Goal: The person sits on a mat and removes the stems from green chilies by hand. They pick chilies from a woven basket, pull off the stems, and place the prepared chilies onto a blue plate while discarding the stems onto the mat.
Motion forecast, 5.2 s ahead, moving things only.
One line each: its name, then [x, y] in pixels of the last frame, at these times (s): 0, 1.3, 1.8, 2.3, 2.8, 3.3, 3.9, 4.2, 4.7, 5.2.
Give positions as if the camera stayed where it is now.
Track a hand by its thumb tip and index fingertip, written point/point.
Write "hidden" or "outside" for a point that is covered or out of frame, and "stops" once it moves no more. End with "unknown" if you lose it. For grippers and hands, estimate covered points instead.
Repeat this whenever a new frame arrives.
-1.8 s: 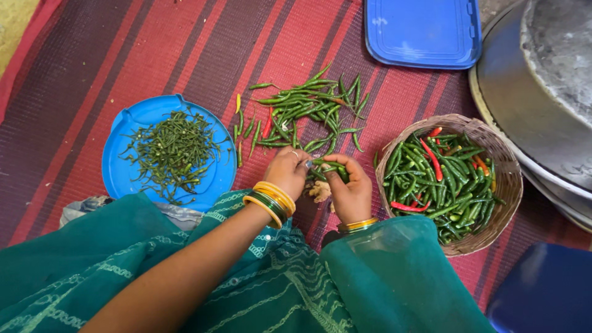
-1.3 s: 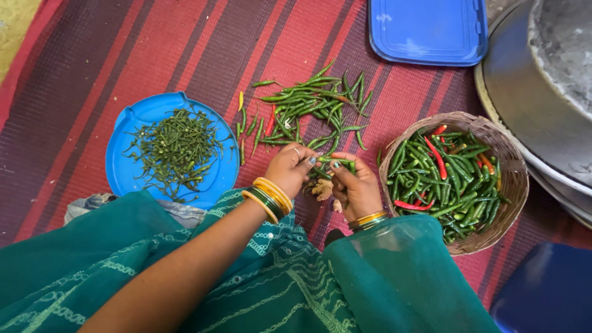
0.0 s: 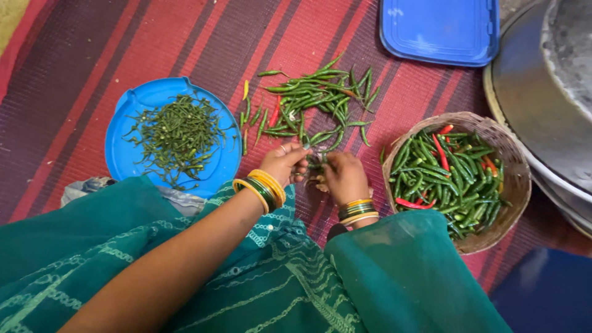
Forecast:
small bunch of green chilies: [319, 163] [341, 161] hidden hidden hidden hidden hidden hidden hidden hidden
green chili: hidden hidden [304, 129] [308, 148] [306, 156] [330, 146] [330, 150] [330, 150] [331, 153] [334, 153]
few green chilies: hidden hidden hidden hidden [347, 132] [348, 166] [344, 170] stops
left hand: [304, 151]/[306, 154] [318, 162]/[324, 160] [300, 150]/[310, 153] [300, 148]/[298, 151] [300, 148]/[297, 151] [313, 149]/[315, 153] [313, 153]/[316, 151] [314, 152]/[317, 151] [312, 156]/[317, 153] [316, 156]/[320, 154]
right hand: [327, 165]/[329, 156] [351, 162]/[345, 155] [341, 148]/[336, 141] [334, 144]/[335, 133] [340, 134]/[338, 125] [347, 146]/[338, 139] [344, 151]/[339, 147] stops

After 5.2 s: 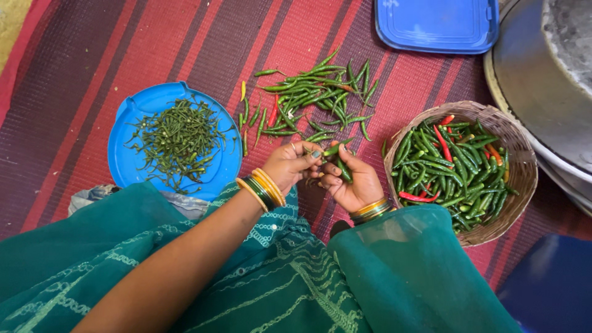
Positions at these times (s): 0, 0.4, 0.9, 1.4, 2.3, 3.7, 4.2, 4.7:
few green chilies: [344, 170] [351, 170] [481, 146] hidden hidden hidden hidden hidden
few green chilies: hidden hidden hidden [341, 104] [334, 135] [341, 153] [361, 149] [330, 158]
green chili: hidden hidden hidden hidden [308, 144] [320, 157] [303, 145] [313, 155]
left hand: [314, 155]/[318, 152] [312, 152]/[316, 151] [286, 147]/[290, 145] [199, 117]/[202, 106] [302, 129]/[302, 131] [328, 167]/[325, 163] [310, 138]/[319, 144] [315, 139]/[324, 140]
right hand: [345, 147]/[334, 145] [358, 147]/[346, 146] [472, 138]/[489, 125] [333, 121]/[348, 98] [332, 150]/[322, 143] [343, 150]/[333, 152] [361, 149]/[354, 145] [310, 167]/[310, 157]

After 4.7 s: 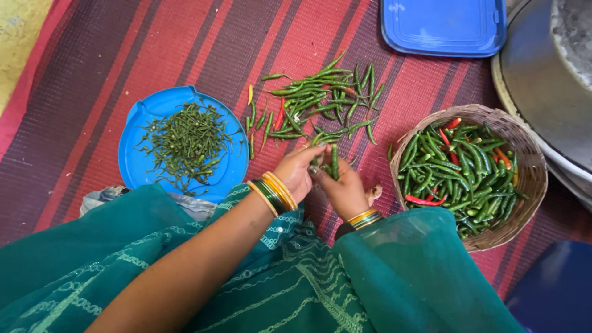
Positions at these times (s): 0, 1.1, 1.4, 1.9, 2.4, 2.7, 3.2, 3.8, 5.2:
few green chilies: [335, 162] [368, 150] [360, 153] [392, 151] hidden hidden hidden hidden hidden
green chili: [318, 159] [344, 153] [339, 156] [377, 147] hidden hidden hidden hidden hidden
handful of green chilies: hidden hidden hidden hidden [304, 93] [309, 92] [331, 114] [323, 131] [329, 136]
left hand: [320, 143]/[330, 144] [326, 161]/[328, 158] [326, 162]/[329, 160] [302, 147]/[304, 146] [243, 129]/[245, 122] [292, 119]/[295, 80] [322, 128]/[329, 104] [328, 132]/[336, 115] [336, 144]/[340, 129]
right hand: [315, 171]/[315, 161] [353, 152]/[342, 150] [352, 151]/[340, 151] [391, 140]/[376, 143] [477, 166]/[496, 155] [452, 165]/[461, 151] [386, 151]/[386, 138] [346, 140]/[342, 128] [359, 143]/[350, 146]

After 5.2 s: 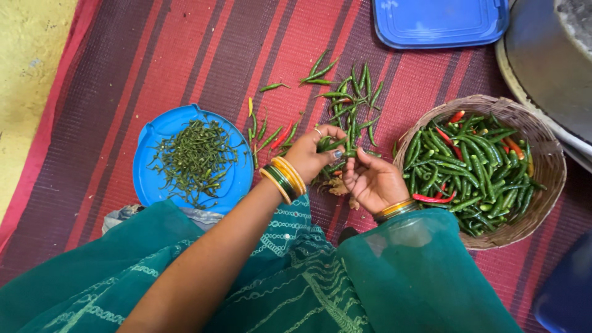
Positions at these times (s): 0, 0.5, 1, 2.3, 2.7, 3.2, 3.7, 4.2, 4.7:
handful of green chilies: [333, 146] [355, 152] [359, 152] [363, 151] [363, 151] [363, 151] [392, 164] [356, 171] [371, 165]
left hand: [341, 154]/[344, 139] [343, 153]/[348, 149] [341, 153]/[345, 141] [351, 152]/[355, 150] [354, 150]/[360, 147] [351, 152]/[359, 151] [334, 174]/[332, 173] [340, 186]/[345, 177] [334, 171]/[337, 170]
right hand: [365, 151]/[355, 154] [365, 155]/[364, 149] [368, 156]/[368, 151] [371, 156]/[376, 149] [378, 156]/[379, 147] [384, 150]/[376, 148] [389, 164]/[391, 158] [352, 172]/[349, 171] [381, 158]/[379, 160]

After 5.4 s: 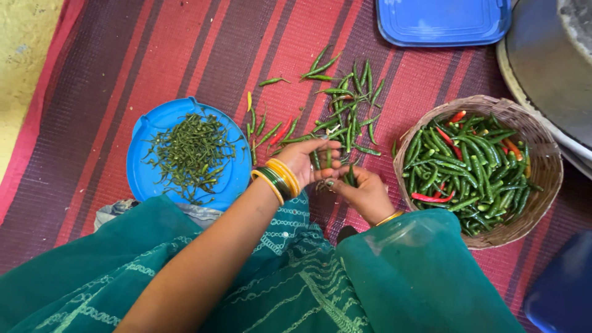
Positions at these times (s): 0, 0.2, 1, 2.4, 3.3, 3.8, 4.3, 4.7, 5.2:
handful of green chilies: [340, 168] [351, 168] [367, 161] [372, 165] [382, 170] [502, 153] hidden hidden hidden
few green chilies: hidden hidden hidden hidden hidden hidden [293, 139] [294, 137] [292, 123]
left hand: [321, 138]/[336, 146] [323, 145]/[332, 148] [337, 161]/[343, 160] [342, 170]/[347, 166] [356, 171]/[363, 168] [340, 179]/[346, 172] [330, 182]/[339, 173] [301, 151]/[289, 127] [292, 133]/[292, 134]
right hand: [331, 182]/[330, 178] [352, 171]/[348, 172] [368, 159]/[361, 155] [365, 158]/[359, 153] [386, 157]/[374, 157] [491, 153]/[494, 146] [478, 160]/[488, 146] [477, 160]/[481, 147] [431, 158]/[436, 145]

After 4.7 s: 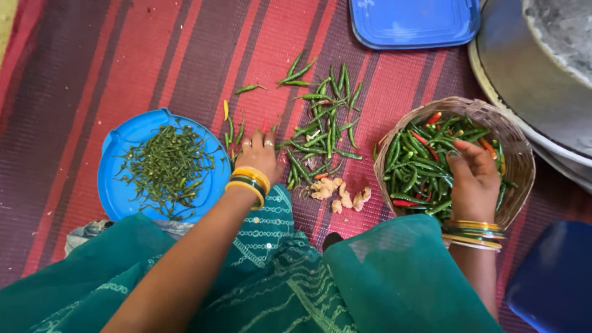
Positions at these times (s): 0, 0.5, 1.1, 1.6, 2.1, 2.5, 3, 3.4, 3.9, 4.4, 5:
red chili: [265, 128] [265, 137] [265, 148] stops
few green chilies: [276, 141] [273, 126] [331, 154] [323, 147] [324, 153] [325, 151] [323, 157] [335, 169] [346, 162] [344, 168] [349, 167]
left hand: [283, 155]/[270, 131] [274, 137]/[274, 137] [320, 163]/[326, 164] [328, 152]/[331, 147] [329, 153]/[325, 156] [328, 151]/[327, 153] [318, 157]/[319, 154] [334, 175]/[338, 169] [324, 173]/[327, 161] [327, 157]/[326, 156] [325, 152]/[322, 158]
right hand: [454, 158]/[458, 144] [411, 158]/[415, 144] [345, 156]/[341, 143] [340, 168]/[336, 150] [339, 168]/[337, 149] [341, 167]/[336, 150] [338, 173]/[336, 176] [332, 168]/[333, 162] [343, 167]/[343, 164] stops

